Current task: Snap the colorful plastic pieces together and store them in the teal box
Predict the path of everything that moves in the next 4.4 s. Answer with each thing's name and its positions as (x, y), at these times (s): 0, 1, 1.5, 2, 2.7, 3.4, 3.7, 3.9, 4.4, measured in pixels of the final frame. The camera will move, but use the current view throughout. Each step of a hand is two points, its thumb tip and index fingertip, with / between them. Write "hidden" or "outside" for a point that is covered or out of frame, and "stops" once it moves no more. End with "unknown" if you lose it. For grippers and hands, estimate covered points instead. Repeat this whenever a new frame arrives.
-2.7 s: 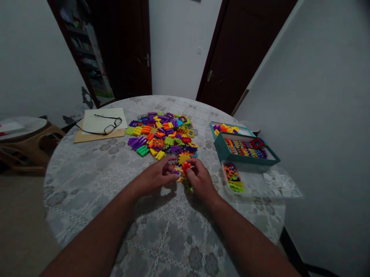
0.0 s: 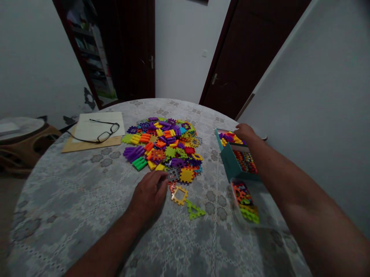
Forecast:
lime green triangle piece: (195, 211) (196, 199) (254, 204) (254, 217) stops
yellow square frame piece: (180, 195) (182, 194) (184, 189) (174, 191) (183, 197) (182, 197) (184, 198) (185, 198) (183, 196)
yellow gear piece: (187, 175) (187, 175) (187, 175) (187, 175) (187, 177) (183, 193) (184, 196) (186, 197) hidden
orange gear piece: hidden hidden hidden hidden hidden (189, 174) (189, 174) (188, 174) (183, 189)
left hand: (168, 180)/(170, 179) (177, 201)/(178, 201) (180, 193)/(177, 195) (171, 181)/(171, 184) (177, 198)/(182, 194) (177, 194)/(179, 189) (179, 199)/(178, 199) (180, 200)/(179, 199) (177, 197)/(179, 194)
right hand: (234, 133)/(235, 128) (201, 209)/(200, 203) (264, 203)/(254, 201) (257, 205)/(246, 200) (191, 182)/(191, 171) (191, 193)/(187, 195) (196, 178)/(191, 167) (192, 177)/(189, 165) (191, 192)/(186, 192)

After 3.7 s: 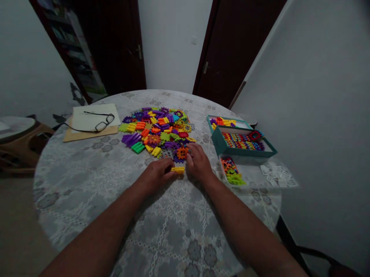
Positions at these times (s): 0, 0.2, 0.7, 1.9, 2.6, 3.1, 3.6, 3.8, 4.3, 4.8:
orange gear piece: (182, 153) (182, 154) (177, 165) hidden hidden hidden hidden hidden hidden hidden
light blue gear piece: hidden hidden (186, 150) (193, 154) (178, 167) (177, 167) (180, 168) (180, 169) hidden hidden
red-orange gear piece: hidden hidden hidden (186, 151) (186, 151) (186, 151) (186, 151) (188, 150) (180, 164) (178, 164)
left hand: (175, 172)/(173, 173) (175, 173)/(175, 172) (173, 171)/(174, 169) (177, 176)/(178, 174) (172, 172)/(177, 166) (175, 173)/(179, 164) (177, 177)/(178, 172) (177, 177)/(178, 172) (175, 175)/(180, 163) (174, 172)/(178, 160)
right hand: (188, 156)/(183, 147) (185, 156)/(182, 146) (184, 166)/(180, 166) (198, 153)/(194, 151) (182, 166)/(176, 168) (180, 167)/(175, 169) (190, 156)/(186, 151) (192, 155)/(189, 153) (186, 166)/(184, 169) (182, 167)/(177, 168)

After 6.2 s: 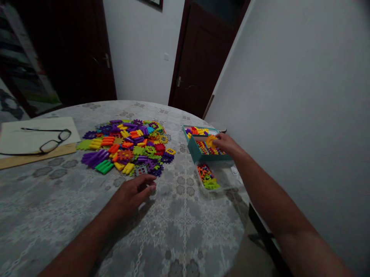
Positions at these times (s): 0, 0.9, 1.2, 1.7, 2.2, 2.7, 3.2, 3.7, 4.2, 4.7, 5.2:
yellow square frame piece: (212, 142) (221, 141) (219, 143) stops
grey square lattice piece: (141, 170) (141, 170) (141, 170) (141, 170) (141, 170) (141, 170) (141, 170) (141, 174) (151, 177) (136, 177) (138, 177)
purple gear pieces: hidden hidden hidden hidden hidden hidden (154, 173) (154, 171) (154, 173) (154, 178) (147, 179)
left hand: (156, 187)/(156, 182) (156, 188)/(157, 187) (157, 189)/(157, 187) (157, 190)/(158, 187) (157, 190)/(158, 188) (156, 190)/(158, 189) (136, 173)/(139, 173) (135, 179)/(139, 171) (147, 185)/(145, 184) (138, 178)/(138, 181) (147, 185)/(147, 182)
right hand: (212, 144)/(213, 142) (219, 140)/(227, 137) (222, 139)/(227, 137) (224, 146)/(220, 146) (220, 149)/(216, 143) (219, 148)/(218, 142) (215, 142)/(213, 140) (156, 177)/(156, 163) (160, 182)/(157, 175) (161, 174)/(159, 175) (152, 181)/(151, 181)

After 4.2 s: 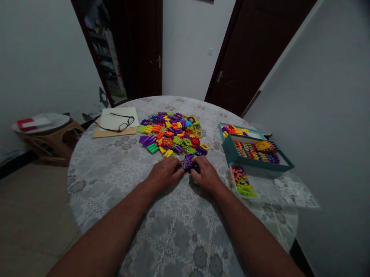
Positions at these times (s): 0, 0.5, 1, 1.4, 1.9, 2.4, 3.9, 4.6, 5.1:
orange triangle piece: (177, 168) (177, 168) (177, 168) (177, 168) (177, 168) hidden (179, 183) (265, 178) (241, 181)
grey square lattice piece: (186, 164) (174, 161) (176, 161) (178, 161) (181, 160) (178, 163) hidden hidden hidden
purple gear pieces: (189, 162) (189, 165) (183, 165) (185, 163) (186, 162) (185, 165) (174, 152) (179, 159) (179, 158)
left hand: (181, 170)/(180, 169) (176, 162)/(175, 164) (182, 170)/(182, 167) (179, 164)/(179, 166) (182, 167)/(184, 166) (180, 168)/(184, 159) (173, 155)/(171, 150) (179, 162)/(178, 157) (178, 161)/(177, 156)
right hand: (192, 170)/(190, 164) (195, 164)/(192, 164) (186, 167)/(185, 167) (190, 165)/(187, 166) (190, 165)/(189, 167) (194, 166)/(191, 169) (179, 186)/(175, 176) (264, 182)/(259, 171) (244, 187)/(235, 175)

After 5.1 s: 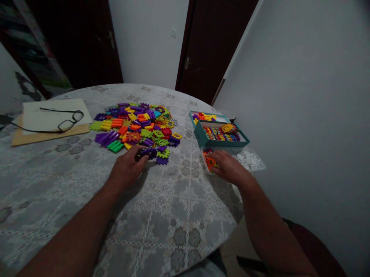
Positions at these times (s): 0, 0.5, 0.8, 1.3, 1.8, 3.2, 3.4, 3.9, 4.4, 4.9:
purple gear pieces: (147, 153) (147, 155) (148, 157) (159, 167) (157, 166) (152, 164) (155, 163) (155, 165) stops
lime green square piece: (164, 153) (164, 153) (164, 153) (169, 153) (160, 158) (153, 160) (156, 158) (155, 161) (154, 161) (158, 162)
left hand: (147, 157)/(146, 151) (147, 157)/(146, 151) (148, 161)/(148, 155) (155, 171)/(158, 168) (152, 170)/(154, 166) (151, 168)/(157, 158) (151, 168)/(157, 156) (150, 170)/(156, 163) (151, 171)/(152, 166) (154, 173)/(156, 168)
right hand: (213, 167)/(205, 158) (189, 157)/(185, 152) (163, 163)/(161, 155) (173, 152)/(170, 153) (165, 161)/(161, 160) (159, 160)/(154, 161) (161, 159)/(156, 161) (163, 158)/(157, 159) (170, 168)/(163, 159) (170, 159)/(166, 158)

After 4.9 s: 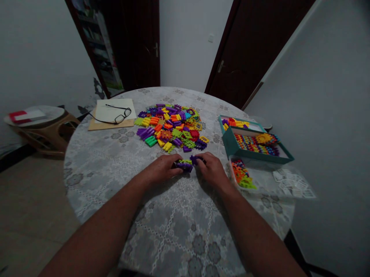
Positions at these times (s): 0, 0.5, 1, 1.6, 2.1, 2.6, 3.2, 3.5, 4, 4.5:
left hand: (181, 171)/(183, 167) (182, 170)/(189, 162) (182, 169)/(191, 161) (183, 165)/(187, 154) (183, 165)/(186, 154) (181, 166)/(187, 157) stops
right hand: (197, 161)/(192, 159) (196, 165)/(186, 161) (195, 167)/(186, 160) (188, 170)/(185, 154) (188, 169)/(186, 154) (188, 168)/(185, 156) (188, 168)/(185, 157) (188, 167)/(185, 158) (185, 170)/(183, 158) (185, 167)/(187, 162)

